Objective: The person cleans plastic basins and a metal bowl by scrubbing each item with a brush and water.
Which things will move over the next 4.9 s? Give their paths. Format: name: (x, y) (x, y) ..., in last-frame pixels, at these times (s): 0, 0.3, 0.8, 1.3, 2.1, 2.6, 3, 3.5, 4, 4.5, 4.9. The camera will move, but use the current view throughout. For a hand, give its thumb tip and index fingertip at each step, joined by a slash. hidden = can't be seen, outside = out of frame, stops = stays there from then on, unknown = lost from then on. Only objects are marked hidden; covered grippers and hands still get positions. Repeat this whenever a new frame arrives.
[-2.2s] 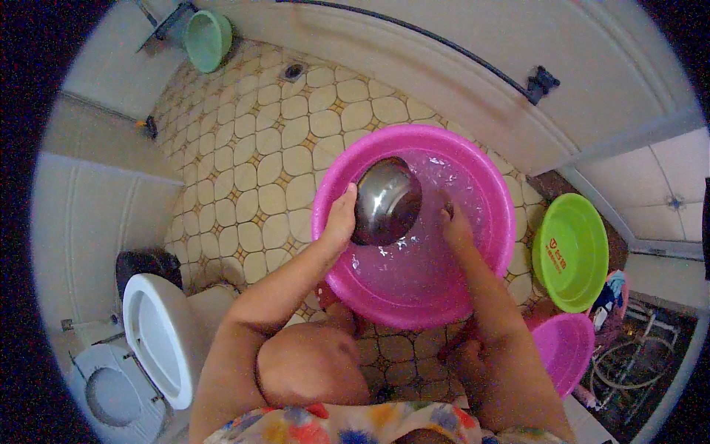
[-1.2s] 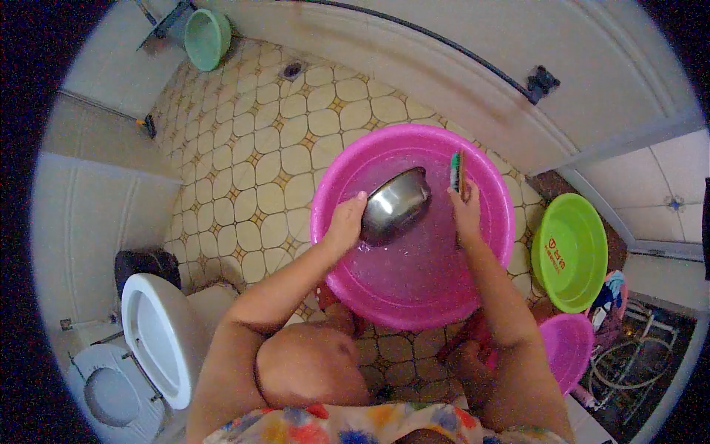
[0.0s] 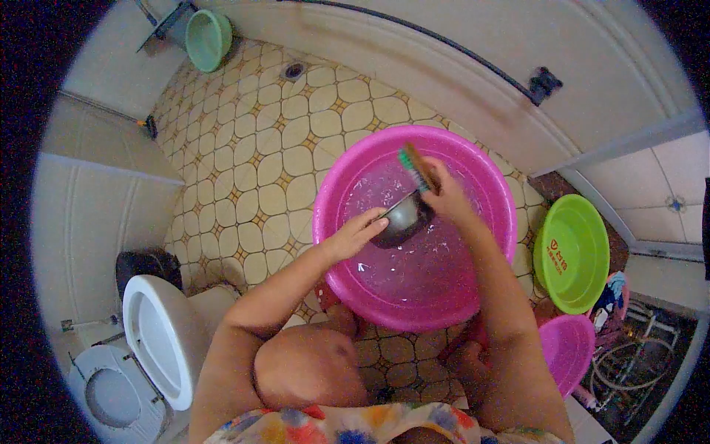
stainless steel bowl: (402, 219) (384, 211) (383, 213) (380, 214) (389, 188) (431, 219) (540, 219) (573, 262) (568, 250) (558, 250) (558, 250)
wooden scrub brush with green bristles: (418, 170) (400, 172) (437, 202) (398, 193) (473, 174) (550, 237) (594, 276) (583, 289) (572, 282) (596, 317) (588, 316)
left hand: (386, 221)/(390, 219) (386, 214)/(382, 204) (356, 193)/(377, 201) (354, 193)/(366, 206) (329, 172)/(360, 167) (455, 232)/(448, 206) (531, 274)/(542, 266) (559, 302)/(577, 298) (521, 292)/(535, 277) (534, 322)/(542, 307) (523, 311)/(529, 300)
right hand: (426, 193)/(423, 161) (406, 192)/(411, 160) (432, 214)/(440, 192) (405, 205)/(403, 185) (474, 177)/(475, 165) (550, 249)/(550, 229) (589, 282)/(582, 272) (573, 286)/(570, 284) (575, 269)/(574, 270) (583, 325)/(596, 319) (578, 332)/(591, 321)

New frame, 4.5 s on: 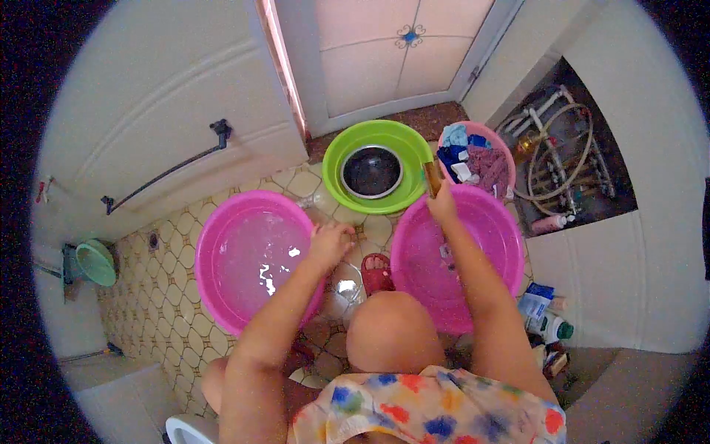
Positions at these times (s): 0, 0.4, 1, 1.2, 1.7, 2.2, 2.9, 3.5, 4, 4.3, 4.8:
wooden scrub brush with green bristles: (434, 181) (435, 187) (467, 175) (426, 108) (161, 93) (153, 180) (271, 252) (255, 263) (264, 268) (274, 255) (265, 263)
pink plastic basin with printed picture: (455, 259) (455, 259) (459, 228) (444, 208) (261, 173) (209, 237) (235, 241) (222, 267) (226, 256) (232, 243) (233, 243)
left hand: (352, 244)/(350, 230) (338, 246)/(338, 236) (344, 245)/(342, 226) (328, 254)/(313, 211) (212, 240)/(202, 224) (166, 280)/(161, 269) (175, 301)/(167, 293) (187, 322)/(172, 312) (175, 311)/(162, 301) (172, 305)/(158, 295) (198, 322)/(192, 318)
right hand: (429, 198)/(437, 181) (440, 204)/(443, 186) (484, 195)/(481, 177) (454, 132)/(449, 110) (186, 107)/(185, 85) (164, 199)/(157, 177) (278, 249)/(273, 240) (251, 267)/(258, 250) (278, 273)/(273, 261) (286, 255)/(280, 246) (279, 264)/(268, 249)

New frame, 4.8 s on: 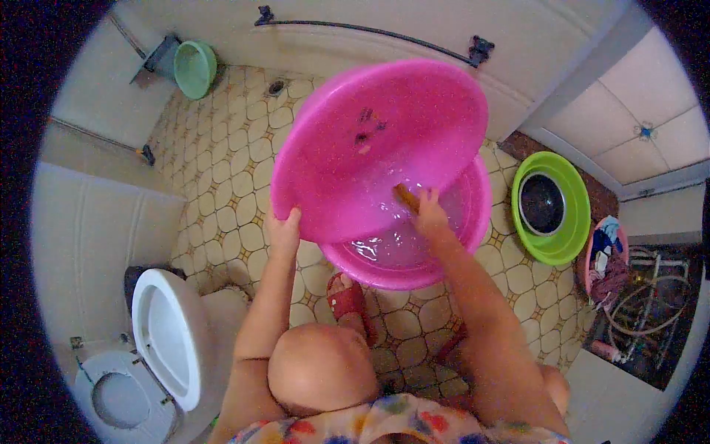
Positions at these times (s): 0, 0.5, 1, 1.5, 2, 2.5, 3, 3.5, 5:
wooden scrub brush with green bristles: (408, 200) (426, 185) (359, 218) (358, 216) (396, 176) (371, 216) (376, 228) (390, 222) (381, 234)
right hand: (422, 212)/(422, 189) (427, 207)/(427, 185) (368, 230)/(364, 217) (365, 227)/(362, 212) (402, 192)/(399, 172) (370, 229)/(373, 214) (371, 242)/(376, 229) (391, 233)/(393, 217) (387, 245)/(385, 228)

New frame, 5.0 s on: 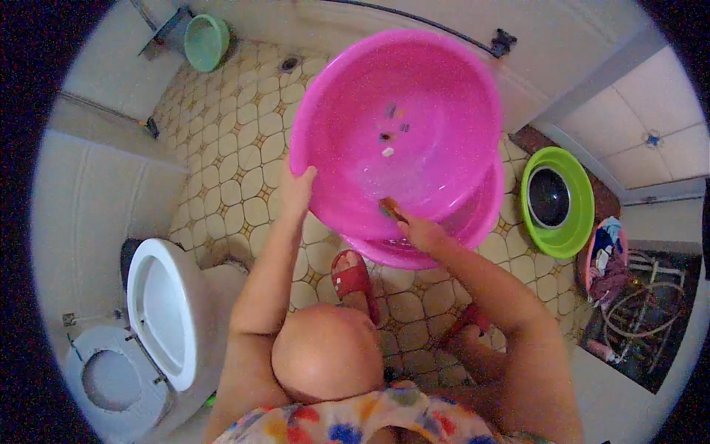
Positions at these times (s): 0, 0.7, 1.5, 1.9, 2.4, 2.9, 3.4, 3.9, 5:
wooden scrub brush with green bristles: (394, 212) (364, 203) (362, 217) (430, 204) (407, 214) (456, 141) (413, 174) (353, 192) (390, 225)
left hand: (313, 168)/(305, 154) (318, 182)/(304, 162) stops
right hand: (399, 224)/(397, 206) (370, 215)/(370, 199) (366, 230)/(369, 213) (429, 219)/(429, 198) (412, 224)/(410, 211) (469, 156)/(458, 138) (407, 186)/(412, 172) (358, 197)/(356, 190) (400, 234)/(396, 222)

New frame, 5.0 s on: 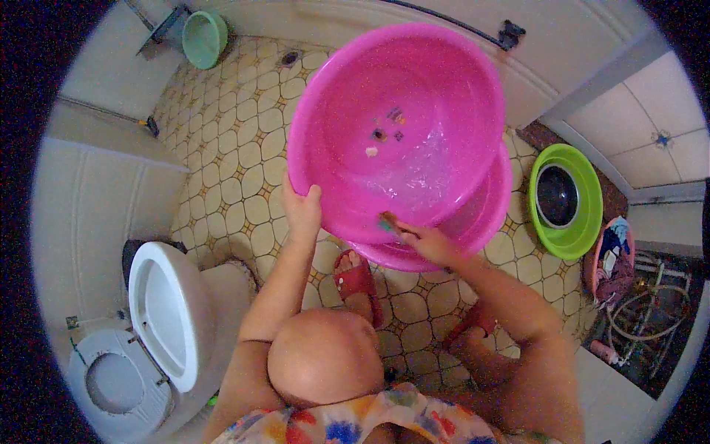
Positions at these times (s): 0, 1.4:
wooden scrub brush with green bristles: (393, 225) (436, 153)
right hand: (403, 236)/(399, 223) (440, 170)/(440, 154)

